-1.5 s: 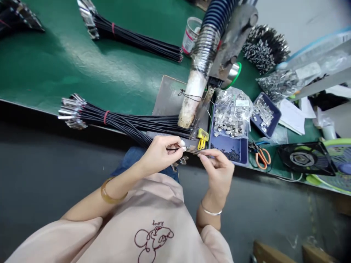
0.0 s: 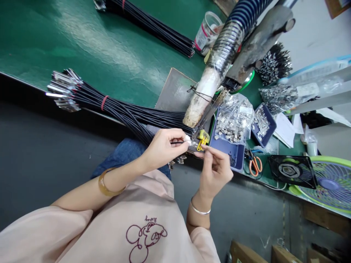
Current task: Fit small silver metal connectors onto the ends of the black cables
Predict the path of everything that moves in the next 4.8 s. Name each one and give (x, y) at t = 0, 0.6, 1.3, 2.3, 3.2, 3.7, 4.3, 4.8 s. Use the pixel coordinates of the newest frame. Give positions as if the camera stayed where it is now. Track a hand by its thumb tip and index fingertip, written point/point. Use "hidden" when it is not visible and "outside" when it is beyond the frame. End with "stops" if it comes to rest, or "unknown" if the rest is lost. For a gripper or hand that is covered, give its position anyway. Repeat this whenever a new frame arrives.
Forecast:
black cable: (177, 142) (176, 141) (178, 144) (173, 153) hidden hidden hidden hidden
small silver metal connector: (192, 145) (192, 142) (193, 147) (185, 160) hidden hidden hidden hidden
small silver metal connector: hidden hidden hidden (220, 144) (196, 144) stops
left hand: (189, 143)/(188, 149) (187, 142)/(186, 147) (186, 146)/(185, 151) (180, 153)/(181, 154) (188, 147)/(185, 150) (187, 147)/(184, 150) (189, 148)/(185, 154) (186, 147)/(182, 151)
right hand: (209, 152)/(208, 151) (195, 145)/(195, 146) (199, 151)/(200, 153) (223, 145)/(224, 149) (198, 152)/(198, 151) (194, 154)/(194, 154) (196, 154)/(198, 154) (196, 155)/(197, 154)

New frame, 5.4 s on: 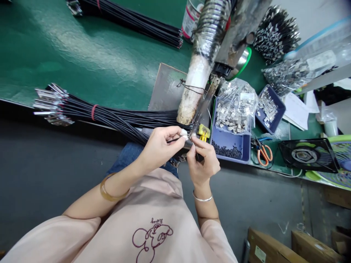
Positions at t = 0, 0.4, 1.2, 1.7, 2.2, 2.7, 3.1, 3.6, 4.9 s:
black cable: (172, 140) (173, 139) (173, 139) (173, 137) (173, 141) (173, 139) (175, 142) (174, 140) (180, 153)
small silver metal connector: (190, 137) (191, 137) (192, 139) (193, 137) (191, 140) (191, 138) (192, 140) (191, 137) (197, 152)
left hand: (186, 138)/(183, 144) (186, 138)/(184, 144) (185, 141)/(184, 146) (186, 138)/(184, 145) (184, 141)/(183, 143) (185, 140)/(185, 142) (184, 142)/(188, 144) (184, 139)/(187, 143) (186, 149)/(185, 153)
right hand: (192, 146)/(191, 150) (190, 146)/(190, 150) (193, 144)/(193, 146) (193, 144)/(193, 147) (192, 145)/(193, 147) (192, 145)/(193, 150) (193, 145)/(193, 147) (192, 142)/(191, 145) (198, 155)/(202, 159)

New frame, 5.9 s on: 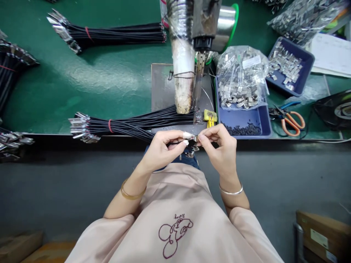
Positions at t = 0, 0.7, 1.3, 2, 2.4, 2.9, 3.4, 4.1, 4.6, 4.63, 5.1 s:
black cable: (174, 143) (176, 143) (177, 144) (180, 143) (177, 141) (181, 141) (181, 140) (182, 141) (179, 142) (180, 142) (180, 137)
small silver metal connector: (196, 138) (196, 132) (195, 131) (199, 142) (194, 127) (198, 133) (197, 130) (196, 132) (197, 133) (197, 133) (194, 130)
left hand: (189, 142)/(192, 141) (185, 143)/(193, 137) (185, 143)/(192, 137) (195, 143)/(193, 148) (188, 136)/(190, 140) (190, 140)/(191, 145) (189, 139)/(187, 142) (189, 141)/(186, 144) (190, 140)/(190, 143) (190, 139)/(190, 143) (190, 133)/(187, 140)
right hand: (199, 136)/(202, 139) (190, 141)/(193, 140) (191, 139)/(192, 140) (231, 111)/(231, 112) (206, 137)/(206, 137) (198, 137)/(199, 140) (201, 136)/(202, 134) (201, 134)/(200, 133) (210, 137)/(209, 132) (217, 136)/(217, 129) (201, 134)/(201, 136)

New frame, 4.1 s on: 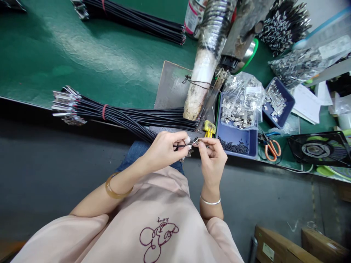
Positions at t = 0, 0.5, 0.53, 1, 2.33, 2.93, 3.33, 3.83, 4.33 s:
black cable: (180, 146) (177, 146) (178, 146) (179, 141) (176, 153) hidden hidden hidden hidden
black cable: hidden hidden hidden hidden hidden hidden (173, 154) (165, 141) (176, 142)
small silver metal connector: (195, 140) (197, 141) (197, 141) (195, 138) (193, 153) hidden hidden hidden hidden
left hand: (186, 147)/(183, 150) (189, 146)/(188, 149) (189, 146)/(188, 149) (191, 140)/(187, 146) (187, 154)/(187, 159) (181, 130)/(182, 133) (181, 158)/(181, 160) (182, 149)/(181, 156) (193, 143)/(191, 146)
right hand: (200, 143)/(198, 141) (209, 148)/(209, 144) (216, 149)/(218, 143) (200, 143)/(201, 145) (238, 157)/(245, 153) (238, 123)/(237, 125) (232, 131)/(233, 134) (240, 125)/(238, 127) (243, 127)/(243, 132)

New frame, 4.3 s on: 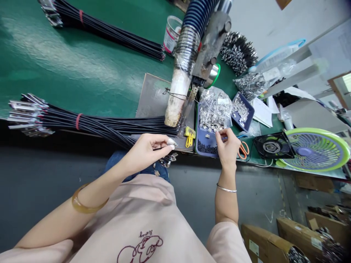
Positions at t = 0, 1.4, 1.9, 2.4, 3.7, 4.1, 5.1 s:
black cable: (159, 148) (161, 148) (161, 143) stops
small silver metal connector: (218, 131) (180, 143) (183, 142) (178, 139) stops
left hand: (175, 148)/(174, 151) (176, 148)/(173, 151) (174, 146)/(173, 149) (174, 140)/(171, 147) (173, 140)/(176, 143) stops
right hand: (218, 132)/(218, 136) (184, 146)/(184, 148) (188, 148)/(188, 147) (181, 146)/(180, 148) stops

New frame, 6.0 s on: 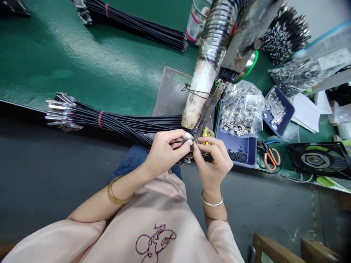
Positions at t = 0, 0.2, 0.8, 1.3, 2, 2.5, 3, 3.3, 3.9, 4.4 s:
black cable: (177, 142) (177, 144) (174, 151) (175, 153) (173, 152) (174, 150) stops
small silver metal connector: (195, 141) (194, 144) (194, 148) (190, 151) (192, 150) (196, 151) (195, 148) stops
left hand: (190, 143)/(192, 145) (189, 146)/(189, 149) (186, 152)/(185, 156) (183, 154)/(180, 160) (182, 154)/(183, 157) (188, 154)/(189, 156) (188, 152)/(184, 155) (187, 152)/(184, 155) (185, 154)/(181, 154) (189, 153)/(186, 156)
right hand: (196, 146)/(195, 149) (195, 150)/(194, 153) (198, 150)/(199, 151) (191, 153)/(191, 154) (196, 152)/(193, 155) (218, 141)/(218, 143) (222, 144)/(223, 146) (221, 150)/(222, 151) (197, 152)/(196, 150) (199, 149)/(197, 147)

